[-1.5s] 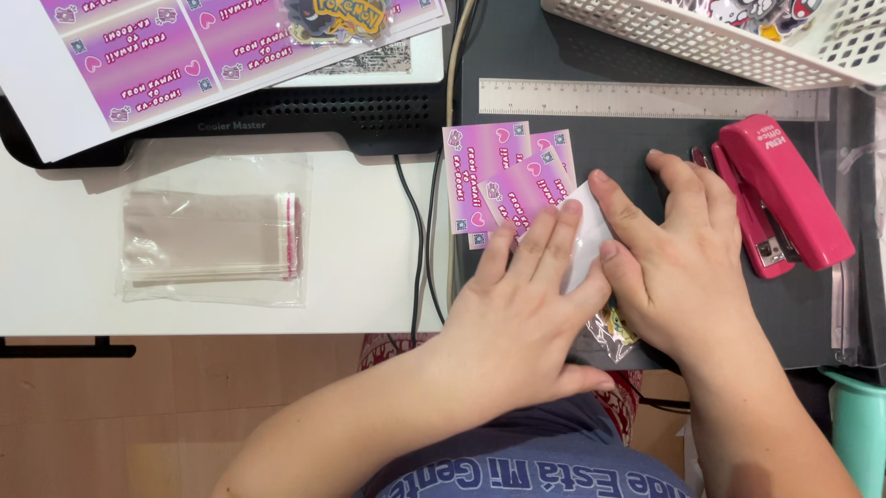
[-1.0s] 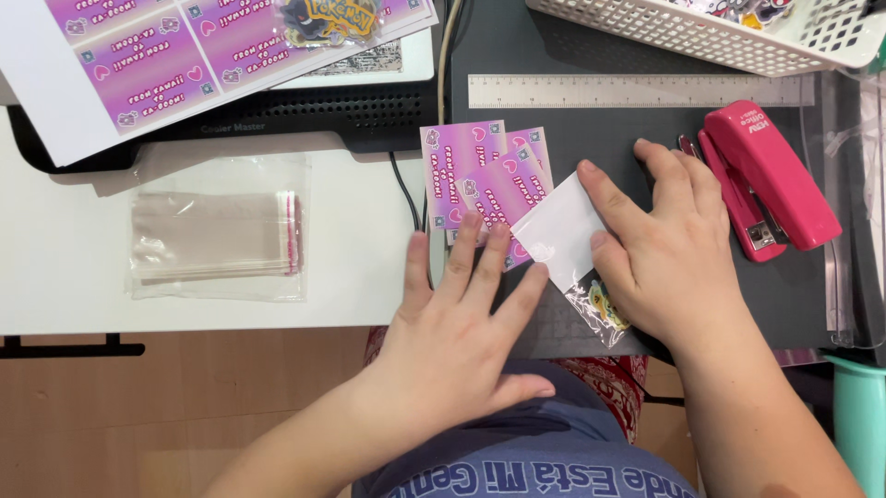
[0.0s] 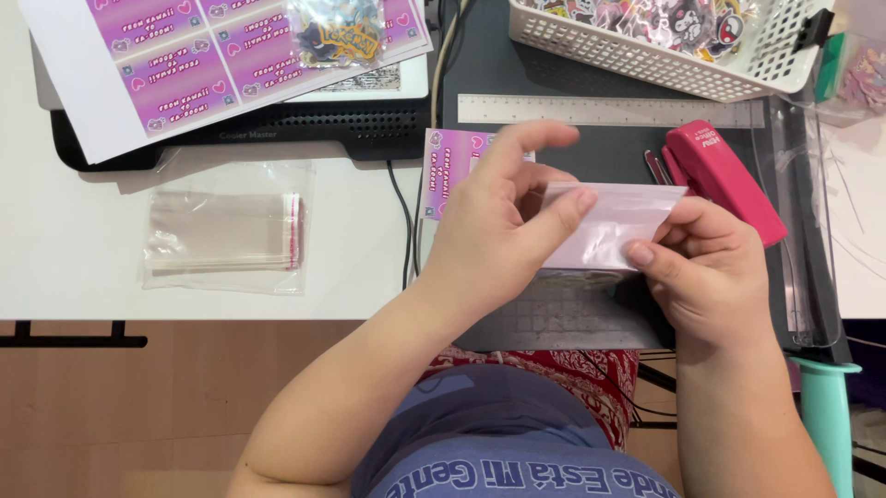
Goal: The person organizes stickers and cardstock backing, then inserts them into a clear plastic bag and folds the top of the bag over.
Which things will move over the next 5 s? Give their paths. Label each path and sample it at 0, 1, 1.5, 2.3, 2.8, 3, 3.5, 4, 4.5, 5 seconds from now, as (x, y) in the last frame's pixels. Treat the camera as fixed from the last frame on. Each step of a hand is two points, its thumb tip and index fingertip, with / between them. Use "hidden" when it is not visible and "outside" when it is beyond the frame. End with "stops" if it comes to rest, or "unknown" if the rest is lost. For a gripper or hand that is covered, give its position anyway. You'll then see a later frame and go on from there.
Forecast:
clear plastic bag with Pokémon stickers: (592, 268) (619, 252) (614, 259) (607, 266) (614, 279) (613, 284) (607, 273) (611, 266) (582, 276) (600, 281)
purple header card with white back: (606, 225) (627, 223) (626, 219) (622, 229) (632, 244) (627, 250) (615, 241) (619, 236) (603, 230) (617, 246)
left hand: (588, 199)/(572, 145) (591, 213)/(605, 200) (586, 212)/(594, 202) (585, 219)/(594, 207) (560, 225)/(602, 231) (550, 242)/(594, 247) (606, 227)/(593, 218) (613, 244)/(604, 189) (589, 227)/(585, 187) (588, 229)/(598, 225)
right hand: (633, 250)/(647, 215) (665, 228)/(674, 211) (663, 234)/(691, 202) (660, 230)/(666, 205) (687, 237)/(683, 244) (673, 251)/(676, 267) (710, 264)/(678, 199) (644, 237)/(660, 214) (590, 293)/(629, 207) (645, 238)/(650, 225)

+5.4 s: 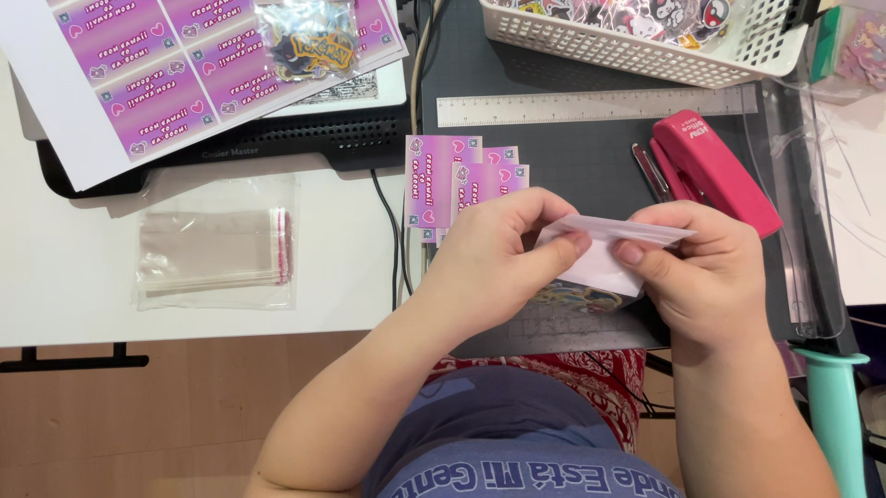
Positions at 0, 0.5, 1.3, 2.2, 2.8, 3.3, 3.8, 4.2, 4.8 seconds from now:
clear plastic bag with Pokémon stickers: (588, 288) (593, 297) (571, 301) (564, 274) (560, 274) (576, 260) (588, 240) (581, 248) (581, 252)
purple header card with white back: (606, 250) (611, 254) (530, 259) (521, 280) (517, 281) (534, 277) (547, 262) (565, 298) (568, 299)
stack of purple printed cards: (465, 185) (465, 185) (465, 185) (465, 185) (465, 185) (432, 218) (440, 213) (460, 155) (463, 163)
left hand: (580, 241)/(578, 243) (588, 247)/(596, 243) (495, 241)/(522, 219) (501, 280)/(506, 244) (490, 305)/(517, 259) (528, 310)/(528, 264) (499, 290)/(528, 236) (507, 221)/(539, 195) (542, 299)/(529, 322)
right hand: (622, 248)/(631, 230) (625, 255)/(633, 206) (585, 267)/(582, 202) (564, 292)/(562, 268) (575, 287)/(564, 265) (518, 388)/(546, 333) (540, 318)/(541, 305) (596, 360)/(596, 345) (578, 356)/(600, 336)

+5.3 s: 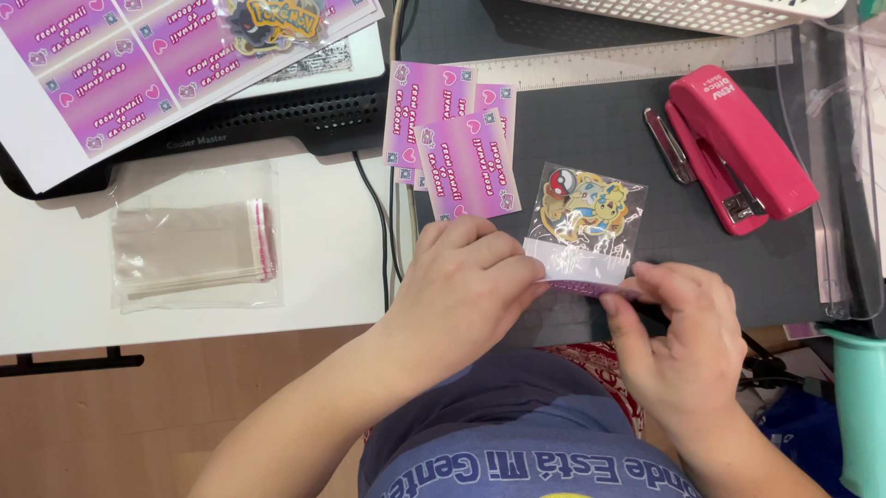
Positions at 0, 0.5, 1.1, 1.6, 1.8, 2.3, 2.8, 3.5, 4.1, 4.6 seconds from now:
clear plastic bag with Pokémon stickers: (586, 228) (586, 226) (588, 226) (589, 224) (589, 223) (589, 223) (589, 227) (593, 272) (596, 246) (615, 241)
purple header card with white back: (576, 273) (578, 272) (574, 269) (574, 268) (578, 267) (573, 266) (578, 269) (565, 312) (550, 243) (559, 241)
left hand: (546, 283)/(532, 278) (543, 284)/(510, 272) (547, 263)/(509, 258) (543, 260)/(539, 225) (541, 252)/(549, 257) (549, 306)/(548, 270) (558, 339)/(550, 280) (562, 347)/(542, 324) (555, 257)/(577, 264) (557, 258)/(567, 263)
right hand: (613, 292)/(642, 271) (615, 282)/(647, 270) (604, 270)/(612, 265) (604, 270)/(609, 262) (606, 271)/(609, 262) (606, 287)/(568, 282) (657, 304)/(632, 299) (594, 360)/(587, 335) (665, 277)/(752, 151) (629, 256)/(682, 173)

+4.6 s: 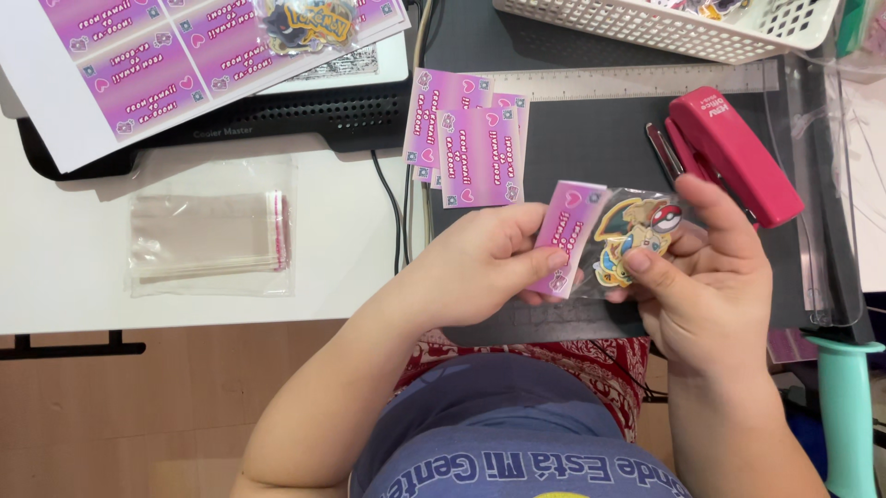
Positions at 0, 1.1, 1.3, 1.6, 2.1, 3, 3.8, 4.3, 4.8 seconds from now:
clear plastic bag with Pokémon stickers: (617, 242) (605, 235) (575, 269) (568, 270) (573, 274) (575, 269) (573, 269) (568, 268) (552, 271)
purple header card with white back: (566, 239) (560, 201) (567, 231) (579, 229) (591, 228) (587, 232) (588, 232) (586, 224) (587, 215)
left hand: (563, 255)/(573, 260) (533, 207)/(547, 162) (541, 220)/(573, 201) (561, 223)/(573, 139) (569, 216)/(559, 223) (545, 216)/(557, 203) (544, 215)/(550, 207) (537, 215)/(546, 200) (534, 177)/(543, 174)
right hand: (630, 257)/(679, 183) (654, 267)/(690, 205) (667, 252)/(676, 196) (610, 238)/(633, 194) (626, 230)/(641, 208) (625, 228)/(645, 207) (630, 226)/(644, 205) (641, 221)/(645, 198) (636, 258)/(644, 200)

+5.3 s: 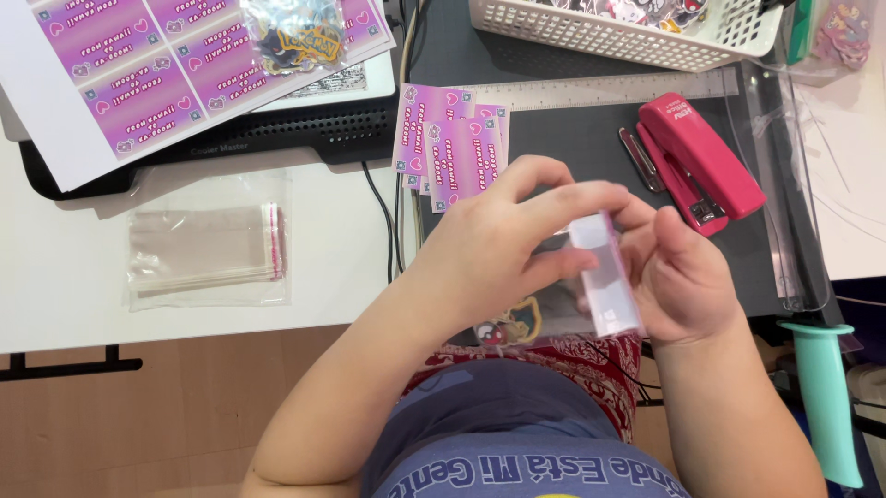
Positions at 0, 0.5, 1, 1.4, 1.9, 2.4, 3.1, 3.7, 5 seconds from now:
clear plastic bag with Pokémon stickers: (540, 307) (525, 324) (525, 321) (499, 329) (482, 299) (475, 274) (621, 310) (590, 286) (585, 290)
purple header card with white back: (605, 274) (582, 300) (603, 292) (600, 284) (660, 228) (561, 252) stops
left hand: (583, 259)/(611, 197) (584, 280)/(593, 192) (584, 289)/(584, 195) (544, 278)/(544, 272) (500, 243)/(498, 242) (457, 227)/(459, 228) (577, 319)/(576, 299) (550, 347)/(553, 274) (517, 330)/(535, 289)
right hand: (665, 213)/(589, 200) (673, 281)/(601, 229) (678, 239)/(604, 210) (634, 258)/(637, 240) (701, 221)/(724, 211) (515, 323)/(551, 280) (673, 272)/(678, 265) (620, 253)/(629, 242) (634, 257)/(622, 241)

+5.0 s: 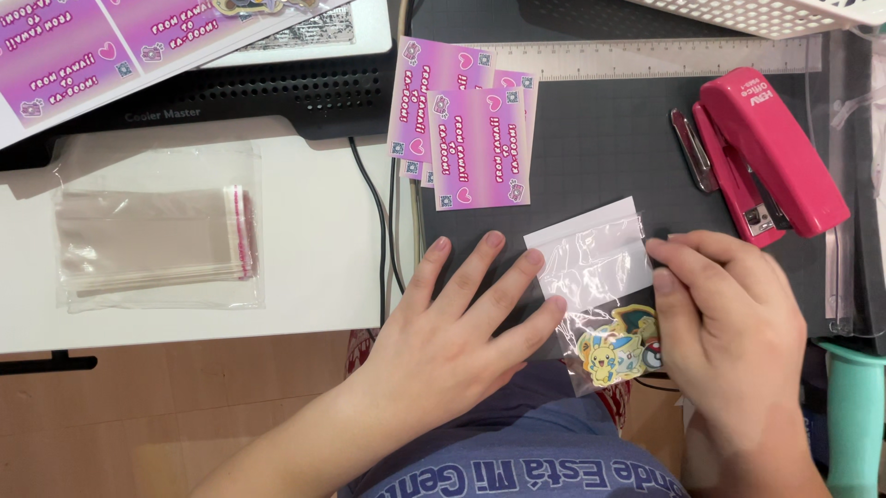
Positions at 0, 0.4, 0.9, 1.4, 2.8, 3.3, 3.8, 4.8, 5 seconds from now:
clear plastic bag with Pokémon stickers: (609, 304) (604, 309) (609, 309) (605, 304) (607, 302) (603, 300) (598, 295) (594, 339) (600, 347)
purple header card with white back: (588, 256) (589, 255) (589, 257) (585, 256) (588, 255) (587, 253) (583, 253) (575, 289) (573, 300)
left hand: (526, 344)/(553, 306) (531, 336)/(554, 305) (524, 343)/(555, 307) (528, 335)/(551, 303) (526, 324)/(551, 318) (529, 327)/(553, 315) (527, 320)/(552, 315) (602, 240)/(562, 240) (629, 231)/(597, 245)
right hand: (669, 266)/(657, 246) (635, 296)/(650, 252) (633, 262)/(664, 214) (642, 236)/(646, 242) (670, 218)/(629, 212) (624, 251)/(633, 214) (629, 224)/(643, 206) (624, 244)/(626, 255) (634, 258)/(632, 274)

